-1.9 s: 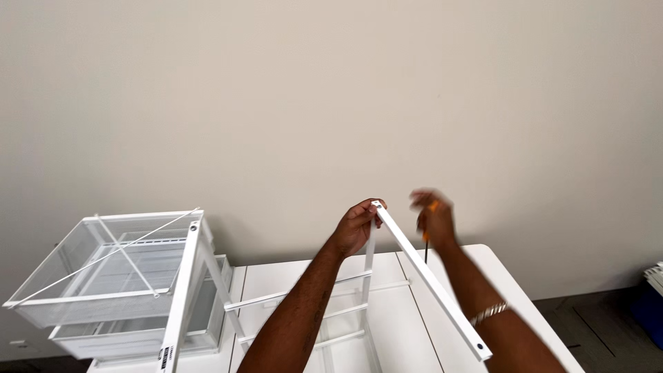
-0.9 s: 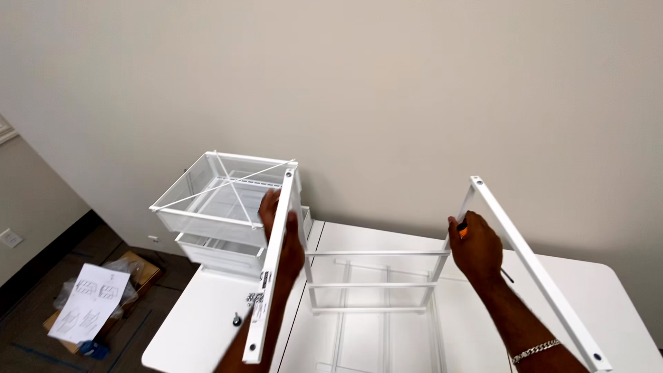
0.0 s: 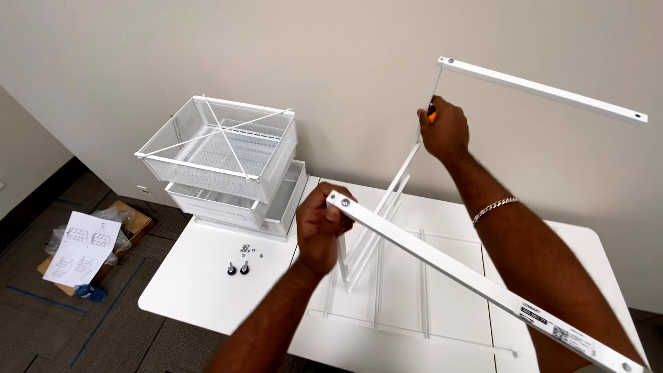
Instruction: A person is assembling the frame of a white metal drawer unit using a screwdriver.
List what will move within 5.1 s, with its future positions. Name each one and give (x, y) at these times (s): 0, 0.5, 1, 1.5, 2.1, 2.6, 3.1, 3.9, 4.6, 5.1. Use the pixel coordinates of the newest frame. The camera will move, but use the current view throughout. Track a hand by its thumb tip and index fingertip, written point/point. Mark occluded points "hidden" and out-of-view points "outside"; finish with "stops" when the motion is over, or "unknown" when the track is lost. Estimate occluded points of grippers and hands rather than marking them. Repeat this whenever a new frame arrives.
orange-handled screwdriver: (432, 113) (392, 122) (422, 157) (619, 123) (425, 122) (419, 131) (415, 130) (414, 129) (399, 133) (414, 132)
white metal side frame with two crossbars attached: (385, 202) (370, 183) (370, 173) (379, 182) (373, 183) (367, 183) (367, 182) (367, 180) (368, 181) (356, 180)
left hand: (334, 208)/(352, 199) (347, 194)/(354, 195) (360, 189)/(365, 189) (377, 194)/(381, 188) (400, 197)/(389, 178) (412, 201)/(390, 185) (410, 198)/(388, 184) stops
right hand: (422, 114)/(431, 105) (381, 117)/(386, 118) (413, 146)/(403, 140) (613, 104)/(629, 97) (437, 63)/(440, 59) (433, 84)/(433, 81) (427, 85)/(428, 78) (427, 87)/(428, 80) (395, 79)/(420, 92) (420, 87)/(431, 99)

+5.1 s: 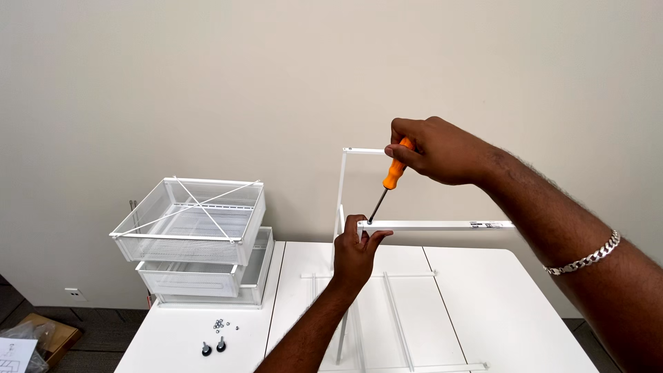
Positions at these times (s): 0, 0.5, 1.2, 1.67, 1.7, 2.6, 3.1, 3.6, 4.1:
orange-handled screwdriver: (393, 177) (391, 179) (378, 180) (376, 178) (375, 178) (371, 176) (380, 171) (370, 172) (371, 171)
white metal side frame with two crossbars attached: (344, 225) (343, 226) (345, 221) (345, 221) (346, 221) (353, 225) (354, 219) stops
left hand: (387, 233)/(368, 229) (388, 234)/(370, 235) (385, 229)/(363, 235) (383, 231)/(361, 236) (382, 231)/(361, 237) (384, 232)/(362, 238) (382, 227)/(354, 234) (378, 228)/(354, 233) (382, 227)/(361, 231)
right hand: (393, 149)/(400, 156) (392, 155)/(400, 159) (382, 177)/(383, 172) (353, 144)/(351, 153) (351, 137)/(343, 156) (363, 101)/(372, 136) (398, 121)/(384, 122) (362, 94)/(378, 132) (369, 94)/(369, 131)

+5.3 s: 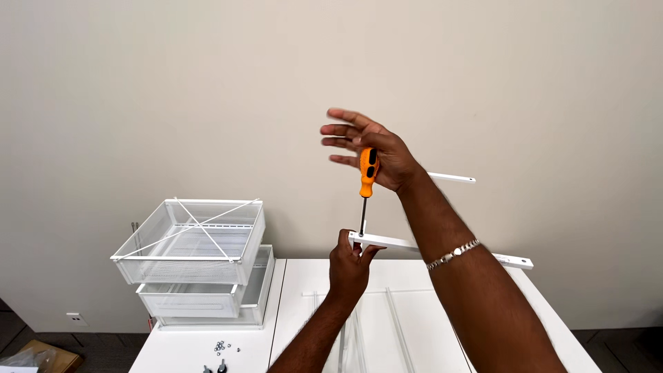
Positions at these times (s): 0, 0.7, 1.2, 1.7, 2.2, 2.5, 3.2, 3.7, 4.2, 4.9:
orange-handled screwdriver: (367, 188) (364, 187) (361, 193) (366, 189) (360, 189) (360, 190) (477, 291) (530, 336) (504, 308) (514, 334)
white metal side frame with two crossbars attached: (358, 240) (357, 239) (358, 241) (360, 242) (366, 240) (367, 241) (362, 255) (376, 250) (392, 250) (372, 247)
left hand: (382, 245)/(358, 246) (375, 242)/(353, 243) (381, 244)/(358, 244) (376, 243)/(355, 245) (376, 244)/(353, 243) (378, 245)/(356, 241) (362, 244)/(346, 240) (354, 248)/(333, 246) (344, 239)/(344, 252) (324, 230)/(324, 245)
right hand: (355, 144)/(329, 113) (358, 118)/(370, 148) (344, 127)/(361, 159) (356, 121)/(375, 149) (353, 118)/(360, 149) (357, 119)/(356, 151) (404, 353)/(419, 360) (487, 357)/(482, 343) (490, 352)/(481, 339) (473, 364)/(478, 372)

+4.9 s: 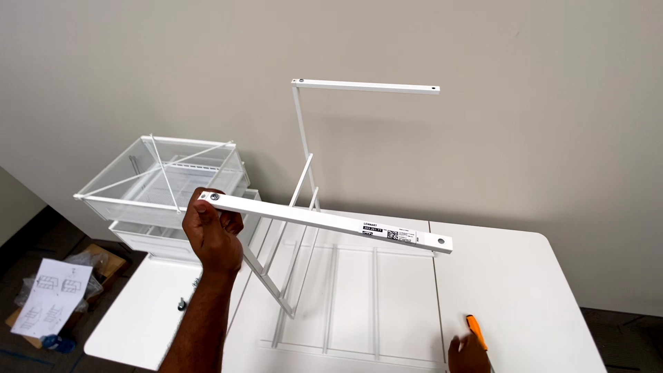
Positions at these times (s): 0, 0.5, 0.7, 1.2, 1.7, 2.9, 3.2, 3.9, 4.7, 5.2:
white metal side frame with two crossbars attached: (286, 220) (241, 215) (221, 222) (225, 223) (238, 215) (245, 229) (249, 226) stops
white metal ladder-like side frame: (354, 298) (360, 295) (363, 293) (376, 285) (379, 276) (381, 274) (380, 264) (374, 261) stops
left hand: (199, 199)/(221, 213) (130, 206)/(172, 211) (117, 213)/(162, 219) (147, 211)/(178, 223) (166, 206)/(194, 216) (177, 217)/(205, 228) (185, 216)/(212, 227) (180, 219)/(210, 228) stops

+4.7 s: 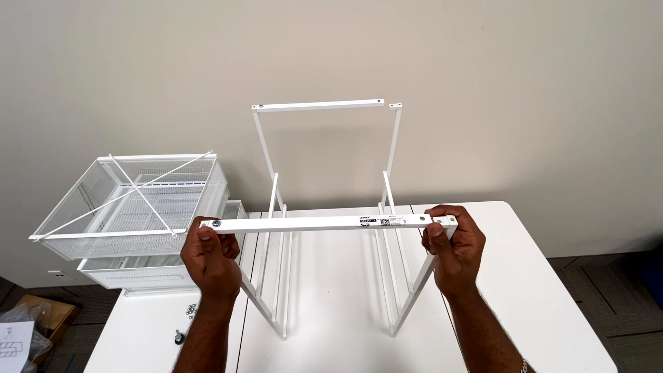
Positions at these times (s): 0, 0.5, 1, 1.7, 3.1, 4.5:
white metal side frame with two crossbars attached: (268, 226) (269, 226) (277, 221) (280, 212) (284, 209) (276, 223)
left hand: (197, 229)/(223, 238) (200, 225)/(224, 236) (210, 223)/(227, 237) (198, 237)/(219, 253) (211, 240)/(230, 257) (212, 228)/(232, 242)
right hand: (436, 224)/(429, 216) (431, 227)/(421, 221) (449, 241)/(419, 228) (391, 115)/(386, 106) (375, 114)/(383, 118) (444, 190)/(409, 227)

